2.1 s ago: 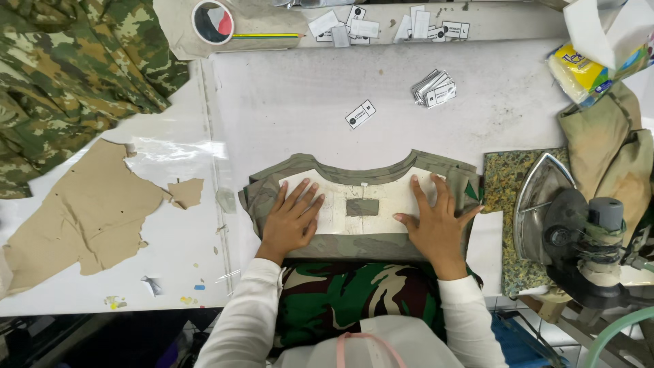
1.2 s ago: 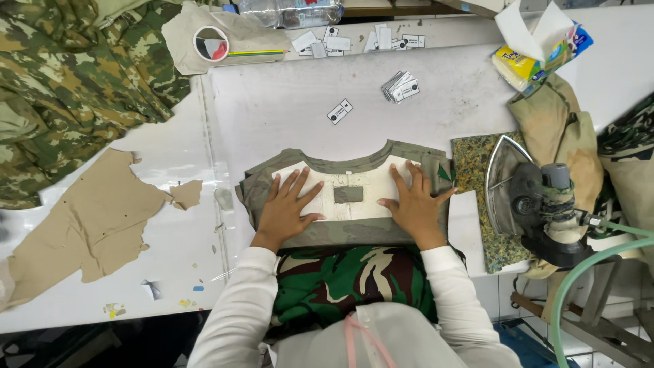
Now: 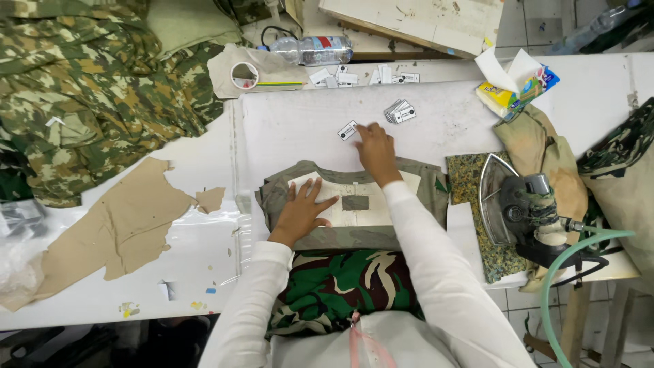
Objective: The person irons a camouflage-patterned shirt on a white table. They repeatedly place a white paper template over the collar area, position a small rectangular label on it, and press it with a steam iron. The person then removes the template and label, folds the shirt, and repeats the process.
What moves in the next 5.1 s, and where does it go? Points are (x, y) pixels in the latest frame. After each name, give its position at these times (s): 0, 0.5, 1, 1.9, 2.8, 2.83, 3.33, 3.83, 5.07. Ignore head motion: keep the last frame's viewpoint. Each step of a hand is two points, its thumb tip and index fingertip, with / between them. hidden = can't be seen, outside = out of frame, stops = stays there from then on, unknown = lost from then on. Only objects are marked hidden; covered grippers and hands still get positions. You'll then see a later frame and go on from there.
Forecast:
white paper collar template: (355, 200) (355, 200) (355, 200) (355, 200) (355, 200) (355, 200) (355, 200) (354, 202) (287, 131)
steam iron with green hose: (524, 212) (524, 212) (524, 212) (524, 212) (394, 204) (387, 207) (374, 197) (412, 204) (513, 204)
small white rectangular label: (348, 130) (356, 171) (351, 200) (354, 202) stops
left hand: (331, 225)/(337, 198) (330, 224)/(338, 198) (331, 226)/(345, 204) (330, 224)/(345, 204) (331, 224)/(344, 205) (331, 224)/(344, 205) (332, 223)/(339, 191) (313, 206)/(284, 183) unknown
right hand: (357, 144)/(358, 129) (360, 172)/(360, 169) (360, 202)/(362, 201) (359, 206)/(364, 190) (397, 207)/(405, 185) (392, 207)/(400, 186) (363, 181)/(379, 171) (411, 183)/(429, 176) (516, 198)/(534, 175)

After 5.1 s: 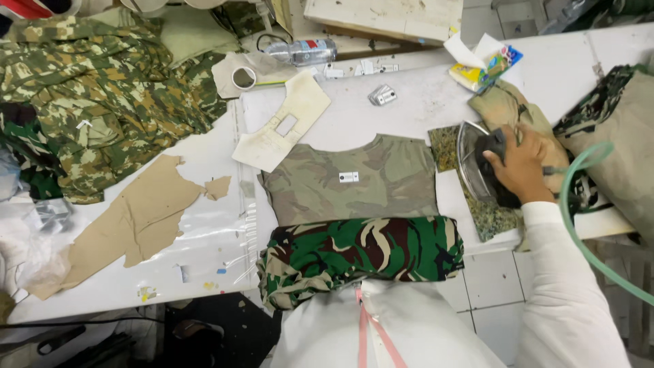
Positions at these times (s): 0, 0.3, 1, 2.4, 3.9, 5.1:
white paper collar template: (283, 123) (283, 123) (283, 123) (283, 123) (314, 124) (350, 175)
camouflage shirt panel: hidden (362, 256) (371, 256) (344, 169) (347, 143) (347, 143)
right hand: (487, 151)/(502, 131) (404, 273)/(408, 261) (429, 246)/(422, 237) (356, 153)/(356, 134) (402, 138)/(405, 121) (378, 175)/(383, 154)

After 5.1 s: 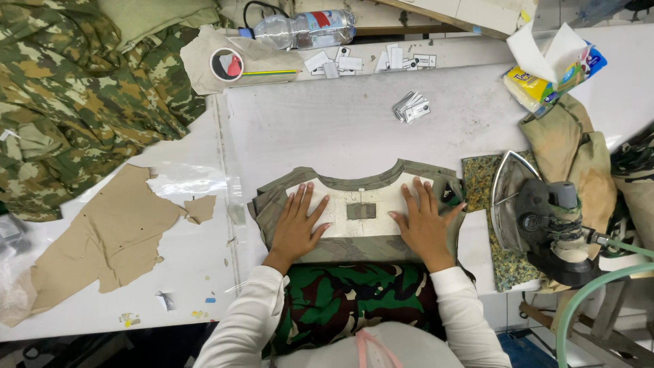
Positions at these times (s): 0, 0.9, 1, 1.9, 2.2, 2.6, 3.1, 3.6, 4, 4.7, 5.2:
left hand: (331, 224)/(329, 197) (284, 197)/(283, 185) (282, 197)/(282, 187) (291, 187)/(288, 165) (324, 204)/(312, 177) (333, 220)/(327, 190) (325, 213)/(326, 191) (323, 211)/(326, 190) (332, 223)/(328, 191) (331, 217)/(332, 193) (334, 226)/(331, 195)

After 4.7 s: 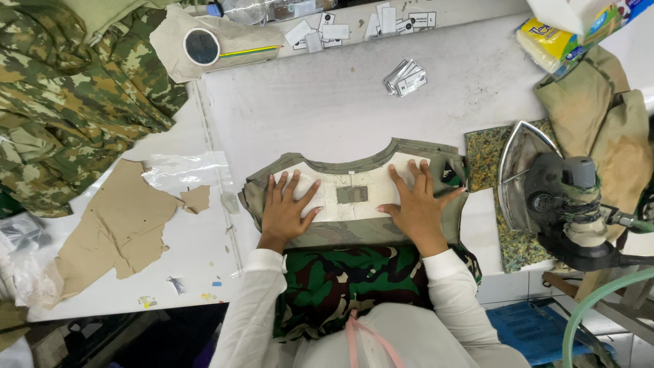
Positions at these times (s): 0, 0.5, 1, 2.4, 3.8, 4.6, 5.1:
small white rectangular label: hidden hidden hidden hidden (427, 112) (349, 200) (351, 204)
stack of white labels: (405, 78) (405, 78) (405, 78) (387, 97) (398, 102) stops
left hand: (322, 208)/(321, 183) (326, 216)/(321, 184) (324, 220)/(330, 187) (324, 218)/(329, 184) (325, 219)/(329, 185) (325, 219)/(339, 195) (326, 219)/(340, 195)
right hand: (382, 208)/(390, 170) (383, 209)/(392, 175) (382, 214)/(392, 181) (407, 114)/(398, 86) (424, 115)/(431, 115) (362, 191)/(366, 191) (390, 183)/(400, 174)

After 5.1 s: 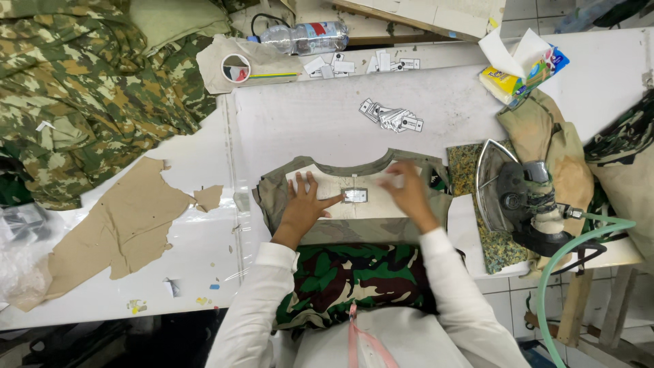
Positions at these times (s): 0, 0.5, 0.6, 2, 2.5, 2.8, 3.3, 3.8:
white paper collar template: (354, 192) (354, 192) (354, 192) (352, 201) (249, 160) (269, 132) (263, 131) (263, 131)
steam iron with green hose: (518, 197) (507, 199) (466, 196) (419, 205) (371, 205) (439, 188) (522, 203) (522, 203)
camouflage shirt panel: hidden hidden hidden hidden hidden hidden (376, 288) (367, 279)
left hand: (330, 215)/(343, 193) (329, 214)/(343, 191) (330, 215)/(344, 193) (309, 211)/(272, 187) (232, 203)/(212, 202) (248, 188)/(228, 191) (331, 300)/(334, 280) (324, 296)/(320, 287)
right hand: (387, 181)/(396, 173) (508, 190)/(531, 177) (474, 200)/(493, 180) (419, 188)/(437, 179) (363, 205)/(377, 189) (426, 177)/(446, 168) (476, 245)/(473, 216) (416, 307)/(415, 301)

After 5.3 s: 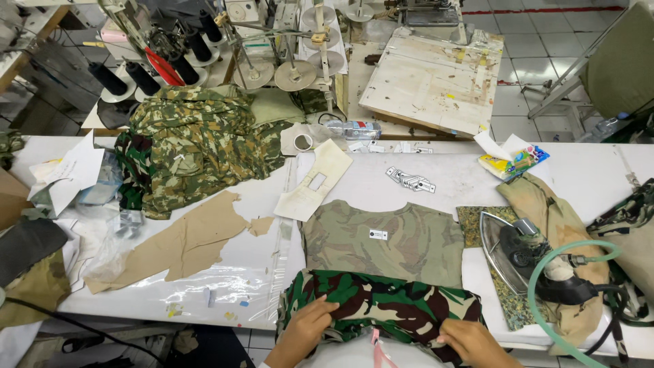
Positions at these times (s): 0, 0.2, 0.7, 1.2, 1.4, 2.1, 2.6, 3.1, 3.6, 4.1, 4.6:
camouflage shirt panel: (380, 309) (385, 307) (384, 309) (388, 291) (386, 242) (374, 240) (374, 243) (377, 241) (376, 238) (375, 233) (373, 233)
left hand: (330, 315)/(328, 322) (320, 314)/(334, 312) (335, 285)/(347, 281) (324, 276)/(335, 277) (335, 219)/(336, 219) (321, 231)/(323, 216) (312, 226)/(303, 221) (358, 230)/(361, 216) (353, 242)/(356, 219) (352, 240)/(357, 222) (279, 215)/(263, 218)
right hand: (443, 331)/(448, 337) (455, 335)/(454, 338) (362, 301)/(369, 281) (466, 300)/(452, 293) (448, 231)/(443, 225) (419, 238)/(429, 227) (438, 244)/(447, 245) (433, 238)/(442, 237) (433, 233)/(444, 233) (416, 225)/(412, 210) (404, 231)/(399, 217)

